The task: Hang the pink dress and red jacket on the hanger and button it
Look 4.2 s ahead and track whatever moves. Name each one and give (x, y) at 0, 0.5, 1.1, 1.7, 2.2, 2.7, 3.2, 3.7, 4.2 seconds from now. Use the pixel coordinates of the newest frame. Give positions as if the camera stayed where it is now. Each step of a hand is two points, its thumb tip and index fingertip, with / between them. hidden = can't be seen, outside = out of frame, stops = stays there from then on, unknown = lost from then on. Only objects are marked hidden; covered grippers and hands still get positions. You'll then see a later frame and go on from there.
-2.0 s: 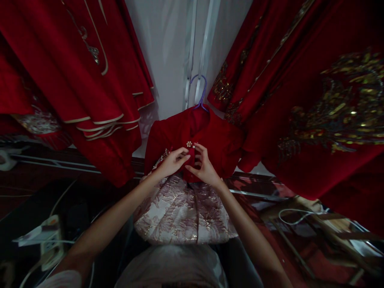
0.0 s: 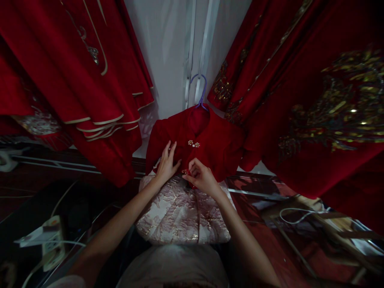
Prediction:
left hand: (180, 158)/(177, 142) (171, 156)/(168, 152) (172, 149)/(172, 149) (172, 153)/(172, 149) (172, 153)/(172, 150) (172, 155)/(173, 152) (173, 155)/(172, 154) stops
right hand: (184, 175)/(190, 170) (184, 172)/(190, 169) (178, 158)/(176, 154) (174, 153)/(174, 151) stops

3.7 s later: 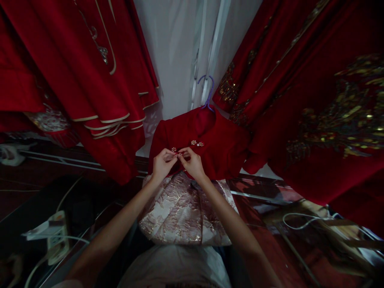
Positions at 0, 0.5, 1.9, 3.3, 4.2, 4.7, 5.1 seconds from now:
left hand: (178, 157)/(175, 156) (179, 156)/(175, 155) (175, 150)/(175, 148) (176, 151)/(177, 147) (178, 153)/(178, 147) (177, 153)/(178, 149) (175, 150)/(177, 147)

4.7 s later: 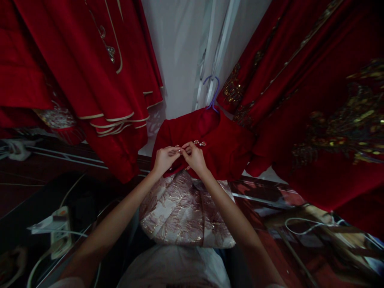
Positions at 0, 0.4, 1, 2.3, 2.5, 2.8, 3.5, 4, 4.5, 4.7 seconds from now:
left hand: (180, 153)/(181, 149) (179, 150)/(180, 147) (181, 155)/(182, 152) (192, 155)/(188, 150) (201, 156)/(199, 156) (204, 159)/(201, 157) (203, 146)/(201, 147) (203, 152)/(205, 149) (203, 150)/(203, 151) (203, 148)/(201, 149)
right hand: (182, 150)/(183, 149) (182, 150)/(183, 149) (194, 163)/(196, 161) (199, 167)/(198, 166) (202, 164)/(203, 162) (204, 164)/(207, 160) (206, 165)/(210, 165) (205, 166)/(209, 166) (202, 165)/(205, 164) (201, 165)/(203, 163)

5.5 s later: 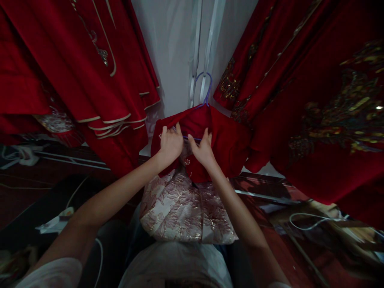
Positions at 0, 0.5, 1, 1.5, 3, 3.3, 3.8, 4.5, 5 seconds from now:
red jacket: (200, 132) (201, 128) (201, 133) (163, 160) stops
pink brocade dress: (188, 204) (188, 204) (188, 204) (193, 194) (195, 199) (195, 198) (196, 197) stops
left hand: (181, 136)/(177, 124) (181, 129)/(168, 120) (171, 124)/(167, 126) (166, 127)/(168, 125) (188, 158)/(190, 156) (188, 157)/(189, 156) (194, 158)/(194, 157) (156, 135)/(158, 136) (149, 132)/(149, 133)
right hand: (188, 136)/(204, 129) (220, 123)/(233, 119) (234, 125)/(239, 132) (251, 128)/(251, 129) (268, 152)/(266, 152) (268, 150)/(266, 151) (255, 131)/(251, 132) (237, 123)/(237, 125) (238, 122)/(239, 123)

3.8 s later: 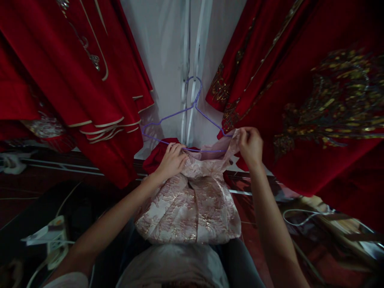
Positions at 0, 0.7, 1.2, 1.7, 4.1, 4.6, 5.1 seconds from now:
red jacket: (154, 158) (154, 158) (154, 158) (154, 158) hidden (159, 138) (153, 141)
left hand: (187, 159)/(188, 158) (150, 138)/(152, 139) (142, 135)/(143, 136) (163, 125)/(167, 126) unknown
right hand: (243, 131)/(240, 132) (226, 124)/(227, 126) (227, 123)/(228, 124) (226, 125)/(226, 126) (225, 125)/(227, 128) (225, 125)/(231, 133) (193, 139)/(195, 144)

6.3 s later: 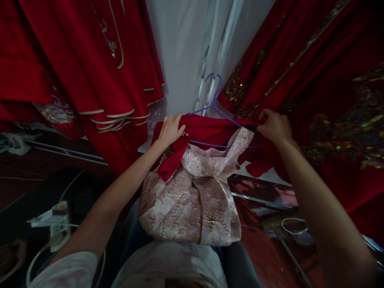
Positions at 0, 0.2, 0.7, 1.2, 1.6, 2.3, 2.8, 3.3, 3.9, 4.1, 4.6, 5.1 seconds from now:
red jacket: (199, 130) (200, 131) (199, 133) (202, 128) (203, 127) (202, 133) (202, 133) (201, 133) (201, 135) (201, 136) (202, 139) (201, 141)
left hand: (183, 125)/(183, 118) (183, 127)/(183, 118) (189, 128)/(182, 123) (175, 143)/(176, 125) (175, 147)/(176, 143) (194, 144)/(191, 139) (195, 146)/(196, 144) (196, 147)/(198, 147) (194, 149)/(200, 146) (193, 152)/(200, 147) (191, 164)/(197, 158) (176, 159)/(172, 152)
right hand: (261, 126)/(261, 121) (268, 140)/(268, 133) (208, 136)/(209, 144) (221, 138)/(225, 141) (217, 138)/(222, 135) (201, 149)/(204, 141) (203, 143)/(202, 139) (200, 146)/(201, 140) (197, 156)/(204, 138) (198, 164)/(206, 144) (213, 166)/(217, 162) (191, 171)/(190, 165)

